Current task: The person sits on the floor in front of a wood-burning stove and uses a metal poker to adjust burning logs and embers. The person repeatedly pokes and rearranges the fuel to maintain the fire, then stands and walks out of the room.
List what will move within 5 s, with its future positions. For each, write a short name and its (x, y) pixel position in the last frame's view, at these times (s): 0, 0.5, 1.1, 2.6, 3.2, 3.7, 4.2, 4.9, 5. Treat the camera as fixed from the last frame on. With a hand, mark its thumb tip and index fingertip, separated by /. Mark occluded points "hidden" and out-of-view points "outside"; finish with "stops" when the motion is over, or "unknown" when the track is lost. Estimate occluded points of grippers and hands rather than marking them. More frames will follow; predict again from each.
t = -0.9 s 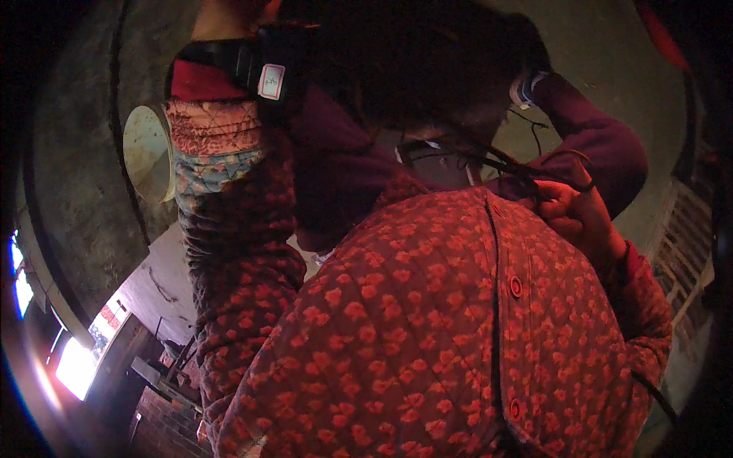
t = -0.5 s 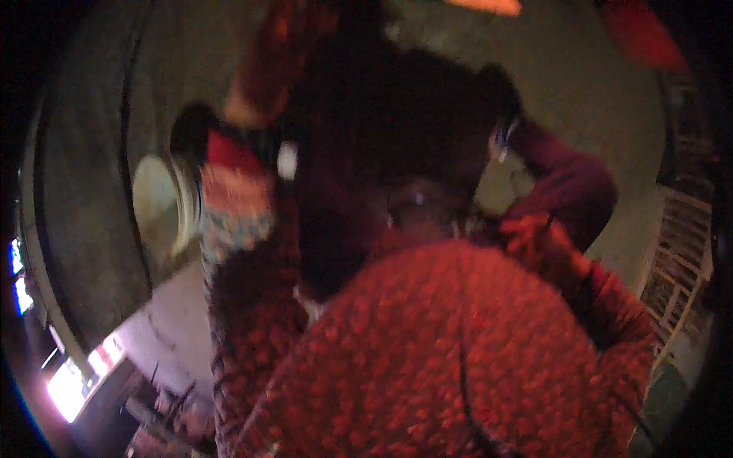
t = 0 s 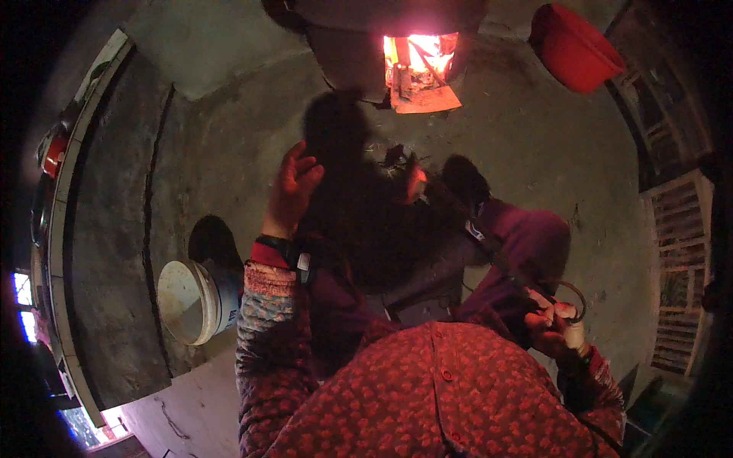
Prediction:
long metal fire tongs: (499, 259) (523, 240) (501, 140) (467, 79) (459, 73) (506, 125) (423, 213) (373, 174) (372, 176)
small flat piece of firewood: (415, 181) (430, 132) (425, 53) hidden hidden hidden hidden hidden hidden
left hand: (319, 171)/(302, 144) (327, 166)/(310, 144) (322, 170)/(305, 146) (327, 169)/(310, 141) (326, 172)/(309, 145) (311, 163)/(294, 140) (309, 178)/(290, 148) (303, 202)/(298, 190) (300, 207)/(295, 198)
right hand: (558, 305)/(531, 290) (588, 353)/(560, 318) (548, 222)/(530, 194) (498, 109)/(488, 106) (487, 94)/(479, 97) (560, 184)/(537, 167) (470, 240)/(476, 244) (394, 177)/(389, 180) (389, 176)/(384, 182)

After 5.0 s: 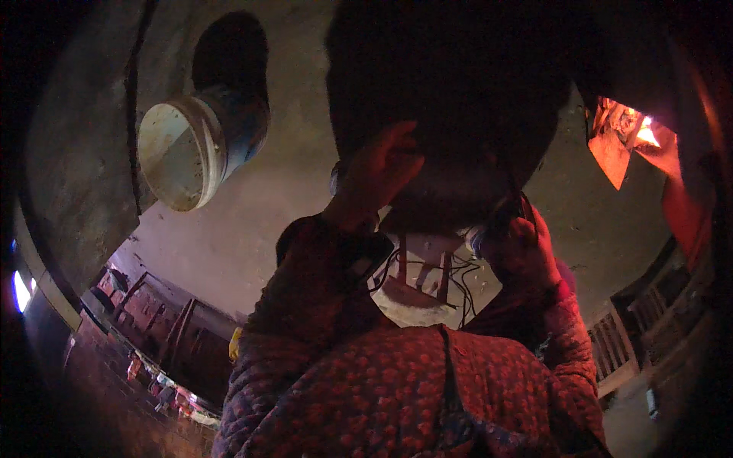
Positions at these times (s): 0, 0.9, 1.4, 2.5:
long metal fire tongs: (510, 187) (386, 354) (415, 311) hidden
left hand: (416, 163)/(411, 127) (177, 394)/(184, 342) (147, 399)/(148, 362) (206, 442)/(203, 427)
right hand: (524, 216)/(513, 207) (414, 402)/(405, 402) (431, 348)/(424, 346) (377, 173)/(373, 112)

